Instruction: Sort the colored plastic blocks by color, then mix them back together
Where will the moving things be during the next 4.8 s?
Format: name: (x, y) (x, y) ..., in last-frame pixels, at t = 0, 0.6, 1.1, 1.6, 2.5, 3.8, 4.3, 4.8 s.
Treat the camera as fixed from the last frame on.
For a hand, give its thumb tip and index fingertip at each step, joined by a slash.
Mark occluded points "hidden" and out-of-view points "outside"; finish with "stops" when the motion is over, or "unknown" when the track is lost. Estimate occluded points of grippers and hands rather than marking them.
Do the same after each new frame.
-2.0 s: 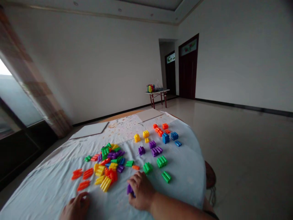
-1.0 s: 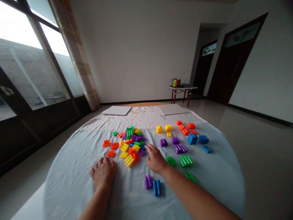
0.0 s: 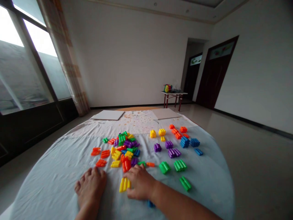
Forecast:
purple block: (142, 192) (142, 192) (142, 192) (142, 192) (137, 189) (183, 146) (177, 150) (173, 148)
yellow three-prong block: (125, 184) (141, 154) (163, 130) stops
right hand: (126, 193)/(123, 179) (145, 160)/(138, 150) (168, 130)/(163, 127) (164, 130)/(159, 126) (137, 200)/(133, 183) (183, 149)/(180, 142) (180, 152)/(178, 145) (174, 152)/(170, 145)

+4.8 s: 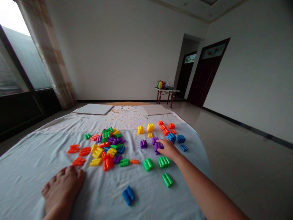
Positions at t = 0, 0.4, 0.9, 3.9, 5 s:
green block: (125, 163) (125, 163) (125, 163) (125, 163) (117, 169)
right hand: (159, 150)/(156, 142) (160, 152)/(156, 141) (161, 154)/(156, 143) (189, 143)/(187, 140) (121, 171)/(121, 164)

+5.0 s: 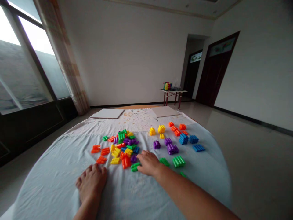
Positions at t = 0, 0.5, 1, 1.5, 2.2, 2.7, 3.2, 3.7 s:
green block: (136, 166) (130, 168) (130, 192) (164, 166) (189, 175) (185, 171) stops
orange block: (126, 161) (126, 161) (126, 161) (126, 161) (126, 161) (126, 161) (126, 161) (124, 156)
right hand: (139, 168)/(138, 161) (129, 174)/(133, 165) (124, 206)/(133, 186) (166, 176)/(164, 165) (191, 183)/(187, 171) (177, 176)/(175, 167) (143, 173)/(138, 172) (123, 166)/(122, 161)

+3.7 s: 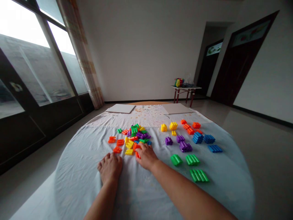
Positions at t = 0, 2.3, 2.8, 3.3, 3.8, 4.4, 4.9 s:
orange block: (137, 148) (185, 118) (182, 119) stops
orange block: (138, 155) (138, 155) (138, 155) (138, 155) (138, 155) (144, 158) hidden
long blue block: hidden (136, 142) (136, 142) (136, 142) (136, 142) (133, 147) (137, 155)
yellow block: hidden (140, 145) (140, 145) (140, 145) (140, 144) (132, 165) (132, 165)
right hand: (137, 157)/(135, 152) (187, 120)/(183, 116) (183, 119)/(180, 118) (183, 119)/(177, 117) (142, 150)/(139, 142) (143, 165)/(138, 152) (131, 165)/(128, 155)

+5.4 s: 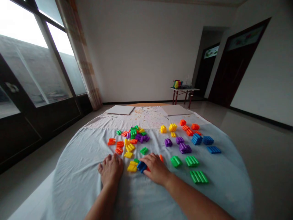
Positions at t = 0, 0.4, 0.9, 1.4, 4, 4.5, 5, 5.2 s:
long blue block: (142, 166) (144, 170) (141, 166) (141, 161) (200, 147) stops
left hand: (119, 158)/(116, 155) (119, 155)/(118, 152) (141, 167)/(140, 168) (143, 166)/(140, 160) unknown
right hand: (144, 173)/(139, 161) (148, 168)/(143, 163) (148, 168)/(143, 164) (148, 161)/(145, 157) (208, 150)/(205, 146) (209, 149)/(211, 144) (201, 145)/(200, 139) (177, 153)/(172, 148)

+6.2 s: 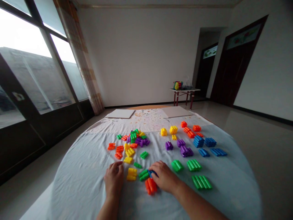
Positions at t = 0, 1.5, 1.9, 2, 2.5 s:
small blue block: (152, 173) (200, 134) stops
right hand: (153, 174)/(148, 172) (200, 136)/(200, 133) (198, 135)/(198, 131) (191, 141)/(189, 138) (134, 183)/(132, 167)

